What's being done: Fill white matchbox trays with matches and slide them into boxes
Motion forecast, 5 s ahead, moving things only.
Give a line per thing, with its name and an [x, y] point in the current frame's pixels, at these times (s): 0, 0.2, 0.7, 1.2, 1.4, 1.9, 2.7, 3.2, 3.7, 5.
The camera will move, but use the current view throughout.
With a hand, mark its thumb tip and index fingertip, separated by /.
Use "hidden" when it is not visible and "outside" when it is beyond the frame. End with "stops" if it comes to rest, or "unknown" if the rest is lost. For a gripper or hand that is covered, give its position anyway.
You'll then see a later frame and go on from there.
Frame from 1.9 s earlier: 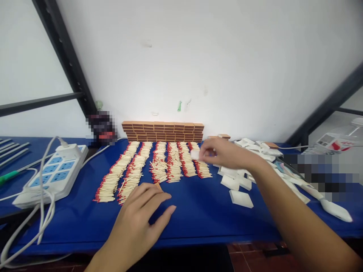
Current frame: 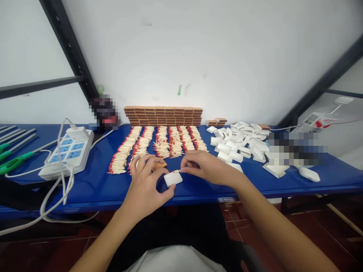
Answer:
red-tipped match: [178, 172] [174, 179] hidden hidden hidden hidden hidden hidden hidden hidden
right hand: [181, 169]/[185, 171] [179, 176]/[181, 180] [182, 155]/[184, 156] [180, 159]/[183, 160] [177, 160]/[177, 161] [176, 159]/[175, 160] [175, 159]/[176, 160] [180, 159]/[181, 162] [182, 161]/[183, 164] [182, 155]/[184, 157]

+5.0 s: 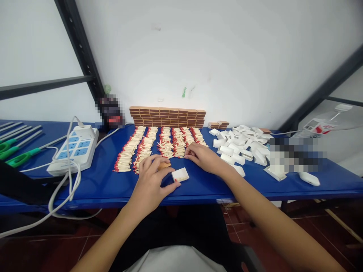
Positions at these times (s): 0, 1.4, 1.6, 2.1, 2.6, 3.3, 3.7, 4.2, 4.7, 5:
red-tipped match: hidden hidden hidden hidden hidden [179, 160] [179, 160] [179, 161] [179, 173] hidden
right hand: [186, 155]/[188, 157] [196, 153]/[195, 155] [196, 154]/[197, 156] [183, 171]/[184, 175] [185, 155]/[185, 155] [181, 159]/[182, 160] [183, 158]/[186, 162] [181, 160]/[183, 161] [185, 168]/[185, 172] [185, 159]/[186, 161]

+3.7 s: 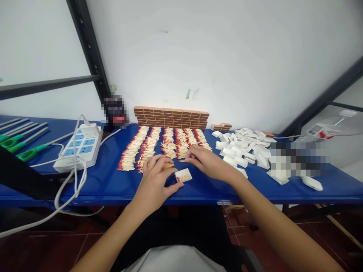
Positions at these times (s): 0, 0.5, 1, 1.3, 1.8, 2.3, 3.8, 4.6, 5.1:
red-tipped match: [182, 160] [181, 161] [182, 173] hidden hidden hidden hidden hidden hidden
red-tipped match: hidden hidden hidden hidden [181, 158] [182, 167] hidden hidden hidden
right hand: [186, 159]/[189, 162] [184, 161]/[186, 162] [188, 169]/[188, 173] [188, 159]/[189, 162] [185, 157]/[184, 159] [188, 165]/[188, 169] [183, 158]/[183, 159] [182, 174]/[184, 176] [183, 157]/[183, 158]

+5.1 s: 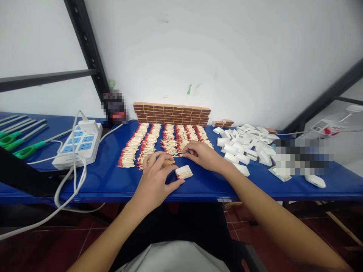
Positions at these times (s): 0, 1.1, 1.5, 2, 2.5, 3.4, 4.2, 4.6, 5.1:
right hand: [183, 154]/[184, 156] [189, 156]/[192, 158] [193, 158]/[195, 160] [191, 157]/[193, 159] [192, 157]/[194, 160] [181, 161]/[180, 160] [191, 156]/[194, 160] [185, 163]/[186, 166] [188, 159]/[191, 162]

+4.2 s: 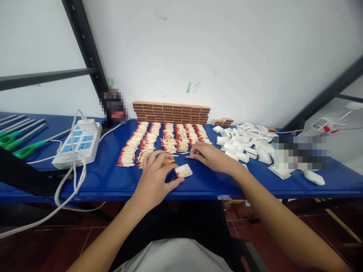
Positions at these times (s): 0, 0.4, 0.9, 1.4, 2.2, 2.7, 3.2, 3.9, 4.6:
right hand: [191, 155]/[194, 158] [185, 162]/[186, 164] [188, 157]/[191, 160] [198, 147]/[199, 150] [199, 153]/[199, 154] [200, 154]/[202, 156] [199, 153]/[201, 156] stops

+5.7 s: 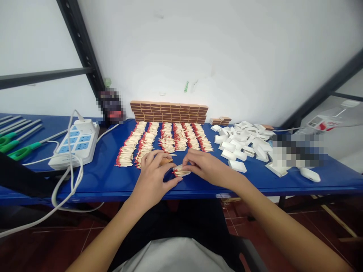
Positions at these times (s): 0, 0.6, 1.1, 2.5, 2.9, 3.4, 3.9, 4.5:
red-tipped match: hidden hidden hidden [196, 154] [195, 153] [183, 168] stops
red-tipped match: hidden hidden hidden hidden hidden hidden [197, 148] [193, 155]
right hand: [185, 166]/[187, 168] [197, 150]/[198, 152] [196, 152]/[198, 154] [200, 151]/[201, 154] [199, 151]/[199, 154] [188, 165]/[188, 168] [199, 150]/[198, 151] [197, 154]/[198, 157]

